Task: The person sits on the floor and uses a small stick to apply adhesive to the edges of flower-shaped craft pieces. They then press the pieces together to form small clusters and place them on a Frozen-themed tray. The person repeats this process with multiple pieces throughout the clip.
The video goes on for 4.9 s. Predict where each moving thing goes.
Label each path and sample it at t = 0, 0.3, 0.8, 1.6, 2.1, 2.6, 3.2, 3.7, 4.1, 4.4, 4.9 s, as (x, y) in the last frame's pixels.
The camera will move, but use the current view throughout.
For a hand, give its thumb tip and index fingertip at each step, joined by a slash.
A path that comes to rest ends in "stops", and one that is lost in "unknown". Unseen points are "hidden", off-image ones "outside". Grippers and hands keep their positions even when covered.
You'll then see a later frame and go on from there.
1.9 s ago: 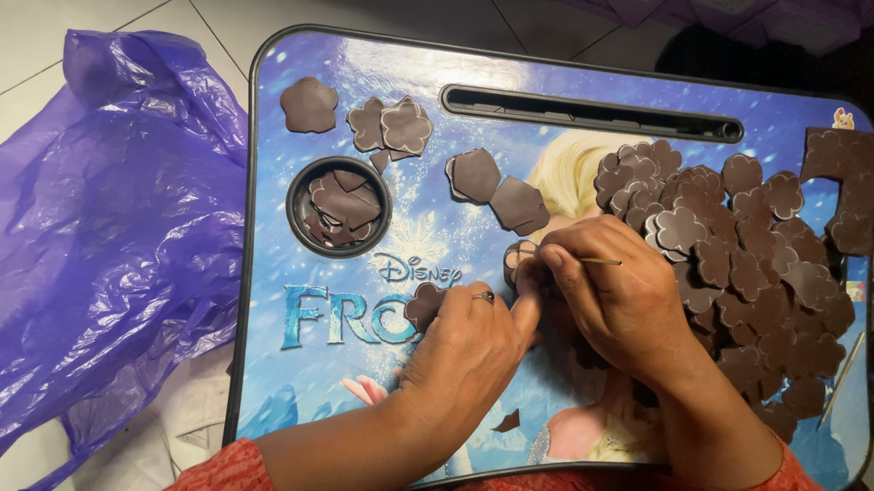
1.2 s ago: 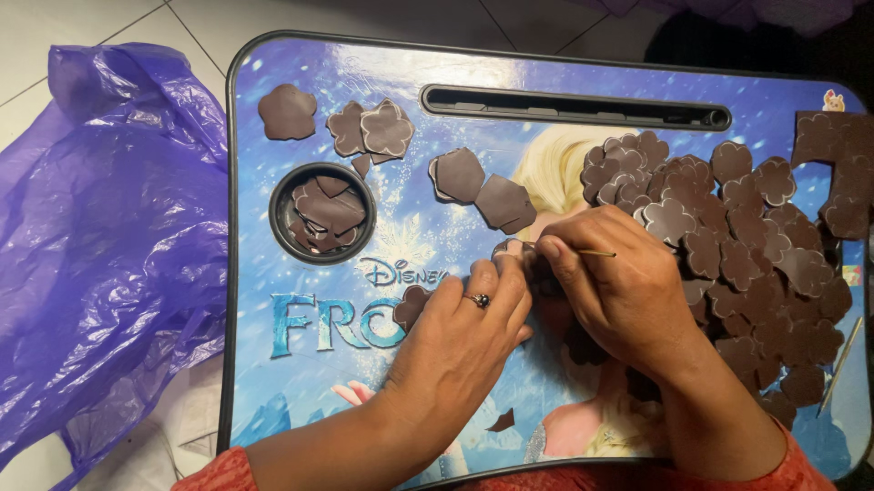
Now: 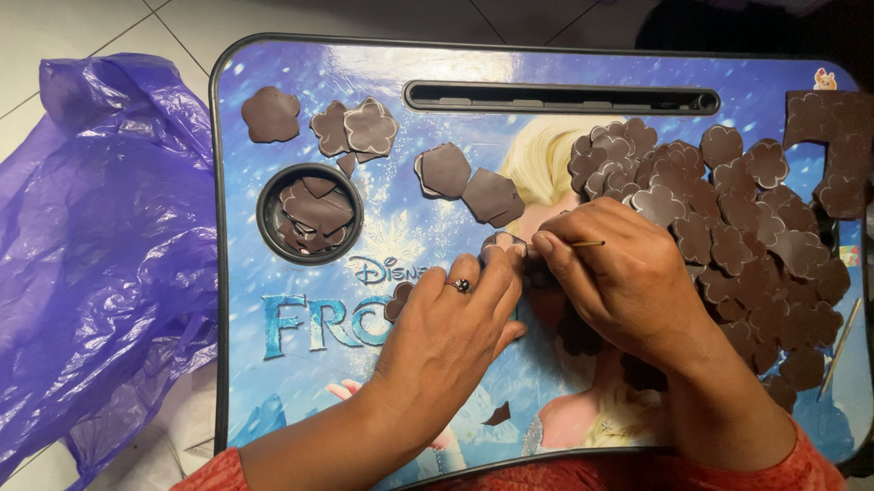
thin stick tool: (568, 244) (564, 248) (562, 252) (562, 261) (555, 268) (560, 269) (543, 280) (584, 262) (545, 273) (548, 269) (563, 256)
left hand: (513, 328)/(503, 253) (508, 327)/(501, 257) (506, 322)/(502, 258) (510, 275)/(500, 263) (500, 273)/(501, 260) (500, 269)/(501, 257) (496, 271)/(497, 256) (490, 315)/(496, 274) (483, 325)/(473, 333) (489, 325)/(483, 323) (511, 325)/(485, 306)
right hand: (544, 242)/(549, 240) (540, 249)/(546, 247) (536, 253)/(543, 254) (532, 266)/(541, 264) (522, 272)/(532, 265) (525, 270)/(533, 265) (508, 281)/(515, 272) (535, 251)/(541, 253) (509, 269)/(514, 267) (510, 263)/(515, 260) (525, 246)/(525, 244)

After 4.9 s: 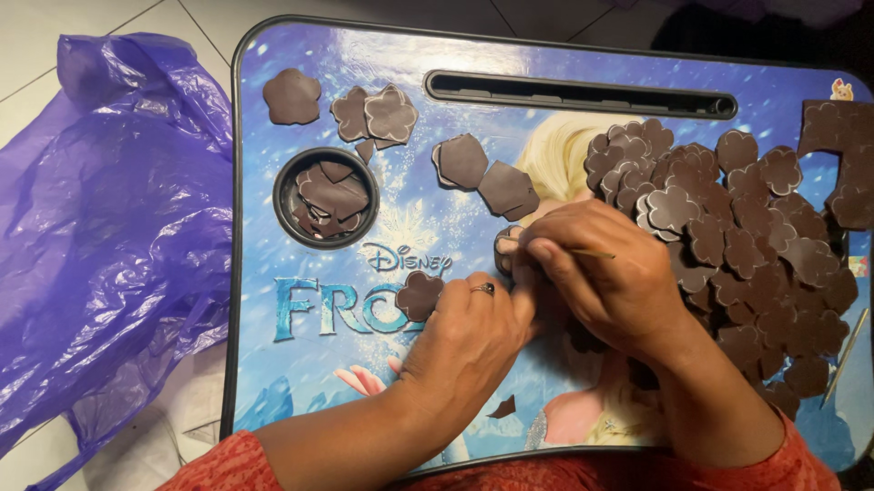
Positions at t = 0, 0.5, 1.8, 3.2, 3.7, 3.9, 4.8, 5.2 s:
thin stick tool: (578, 251) (578, 236) (564, 240) (516, 244) hidden hidden (585, 191) (581, 198)
small pink flower template: (509, 243) (514, 241) (508, 239) (446, 169) (406, 149) (523, 230) (543, 199) (554, 197)
brown flower piece: (507, 250) (504, 245) (499, 243) (504, 260) (691, 176) (686, 219) stops
brown flower piece with white outline: hidden hidden hidden hidden hidden hidden (456, 167) (458, 128)
left hand: (518, 321)/(494, 300) (527, 326)/(511, 255) (518, 301)/(507, 259) (459, 174)/(448, 157) (411, 152)/(414, 136) (498, 225)/(499, 200) (439, 162)/(427, 130) (447, 163)/(431, 149)
right hand: (539, 240)/(539, 238) (552, 231)/(558, 229) (534, 235)/(536, 230) (501, 274)/(521, 236) (661, 181)/(685, 145) (526, 247)/(533, 200) (554, 210)/(555, 179) (575, 207)/(577, 183)

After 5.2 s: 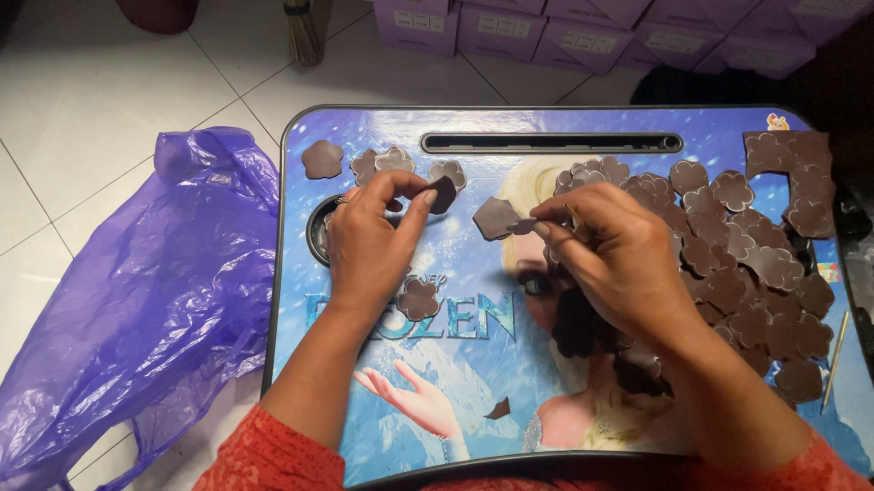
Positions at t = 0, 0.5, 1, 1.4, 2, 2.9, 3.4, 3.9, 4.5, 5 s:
thin stick tool: (552, 226) (548, 233) (526, 254) (525, 265) (565, 248) (532, 276) stops
small pink flower template: (524, 225) (507, 261) (488, 281) stops
brown pentagon piece: (441, 195) (483, 272) (479, 279) (480, 282) stops
left hand: (440, 205)/(428, 195) (468, 279)/(470, 247) (475, 291)/(477, 261) (460, 281)/(470, 270) (469, 285)/(465, 278) (468, 283)/(465, 277) (469, 280)/(466, 273) (467, 277)/(468, 270) (474, 287)/(465, 273) (472, 290)/(465, 275)
right hand: (543, 232)/(542, 212) (526, 257)/(514, 243) (507, 275)/(505, 265) (506, 278)/(507, 267) (535, 268)/(532, 250) (513, 287)/(512, 273) stops

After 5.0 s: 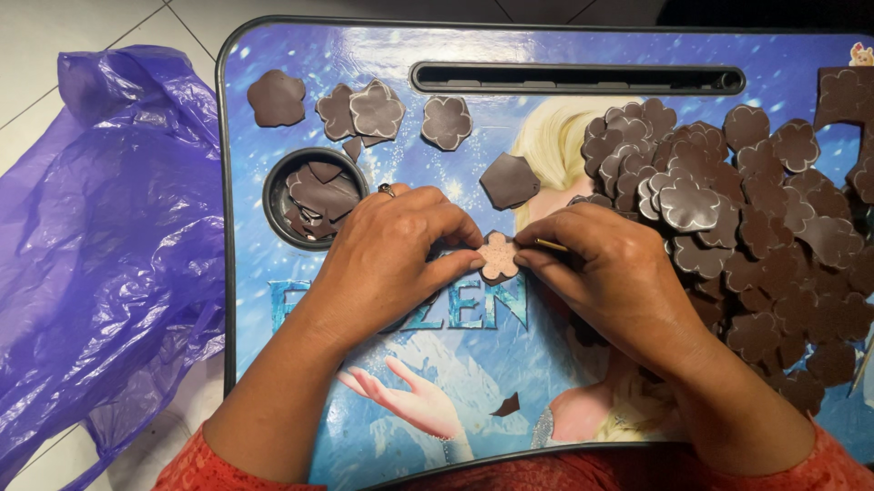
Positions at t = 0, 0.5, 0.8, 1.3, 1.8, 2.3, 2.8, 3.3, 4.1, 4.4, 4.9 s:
left hand: (476, 265)/(468, 246) (479, 268)/(471, 246) (481, 269)/(470, 247) (480, 270)/(475, 240) (481, 269)/(487, 239) (499, 323)/(495, 265) (503, 345)/(506, 263) (498, 351)/(500, 259) (502, 355)/(477, 243) stops
right hand: (523, 258)/(527, 237) (526, 257)/(530, 241) (528, 255)/(529, 239) (528, 253)/(529, 239) (526, 253)/(530, 239) (600, 226)/(577, 222) (592, 224)/(566, 224) (522, 277)/(520, 236) (524, 277)/(525, 236) (525, 278)/(526, 237) (528, 281)/(528, 242)

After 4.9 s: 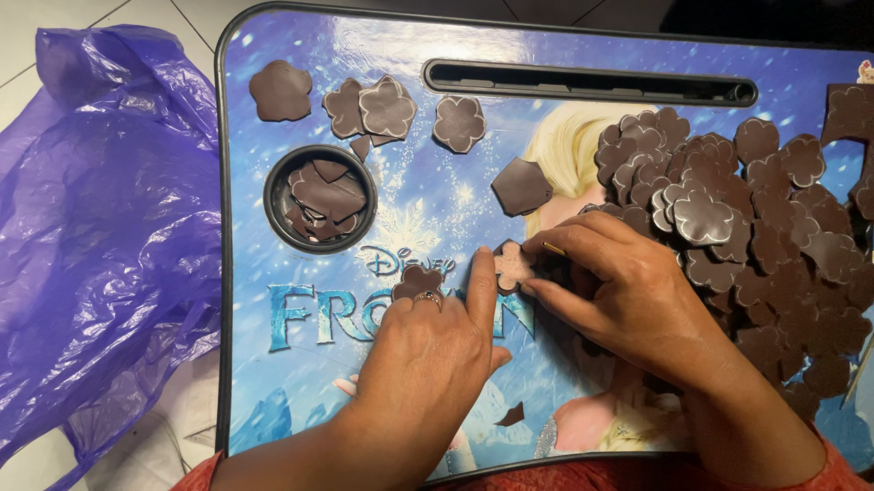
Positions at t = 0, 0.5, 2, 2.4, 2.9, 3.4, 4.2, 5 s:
thin stick tool: (553, 248) (550, 250) (546, 255) (684, 228) (572, 274) (567, 267) (564, 263) (579, 253)
left hand: (503, 364)/(479, 251) (493, 346)/(485, 290) (498, 359)/(504, 280) (521, 351)/(508, 268) (487, 345)/(501, 285) (497, 374)/(504, 288) (488, 356)/(506, 275) (481, 340)/(495, 288)
right hand: (533, 289)/(535, 249) (529, 288)/(534, 250) (530, 286)/(529, 248) (606, 242)/(584, 233) (535, 268)/(532, 265) (530, 261)/(527, 259) (537, 257)/(535, 255) (549, 243)/(549, 244)

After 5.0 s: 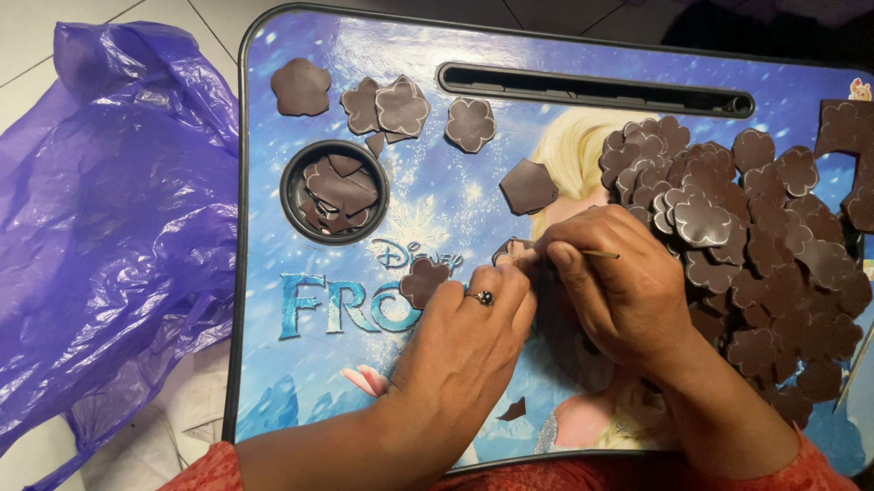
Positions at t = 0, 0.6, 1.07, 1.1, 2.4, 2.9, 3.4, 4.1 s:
thin stick tool: (584, 252) (585, 250) (583, 255) (585, 255) (582, 271) (581, 280) (584, 275) (567, 294)
brown pentagon piece: (511, 256) (511, 257) (510, 255) (510, 256) (510, 261) (529, 262) (532, 265) (530, 258)
left hand: (485, 337)/(500, 286) (496, 330)/(508, 274) (511, 331)/(511, 278) (511, 332)/(511, 278) (511, 335)/(518, 256) (497, 295)/(521, 257) (518, 276)/(519, 265) (512, 280)/(518, 264)
right hand: (556, 242)/(555, 243) (562, 242)/(562, 242) (559, 246)/(557, 243) (561, 246)/(559, 243) (555, 268)/(560, 263) (551, 282)/(555, 274) (554, 279)/(560, 270) (537, 296)/(540, 288)

